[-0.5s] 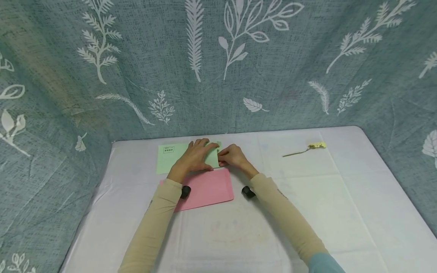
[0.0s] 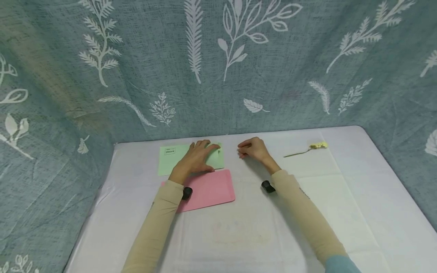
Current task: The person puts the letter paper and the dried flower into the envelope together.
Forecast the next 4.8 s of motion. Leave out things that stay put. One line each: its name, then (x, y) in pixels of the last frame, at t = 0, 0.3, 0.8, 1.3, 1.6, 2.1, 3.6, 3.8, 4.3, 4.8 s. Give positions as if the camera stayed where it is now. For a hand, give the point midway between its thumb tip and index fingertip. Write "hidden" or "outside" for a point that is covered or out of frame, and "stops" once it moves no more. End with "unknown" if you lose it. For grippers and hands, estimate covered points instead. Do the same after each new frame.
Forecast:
yellow dried flower: (311, 148) (311, 148) (311, 148) (311, 147) (308, 143) (308, 143) (297, 139) (294, 139) (286, 141) (272, 142)
right hand: (230, 148) (254, 139) (284, 134) (310, 139) (314, 144) (306, 146) (298, 139) (296, 139) (287, 140) (274, 141)

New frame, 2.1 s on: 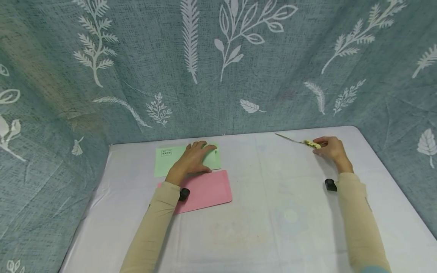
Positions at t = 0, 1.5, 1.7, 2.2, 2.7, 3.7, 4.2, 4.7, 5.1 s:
yellow dried flower: (304, 143) (293, 139) (290, 139) (283, 141) (269, 142) (248, 147) (243, 148) (233, 151) (227, 152)
right hand: (302, 146) (295, 139) (292, 139) (284, 140) (270, 141) (250, 144) (245, 145) (235, 147) (229, 148)

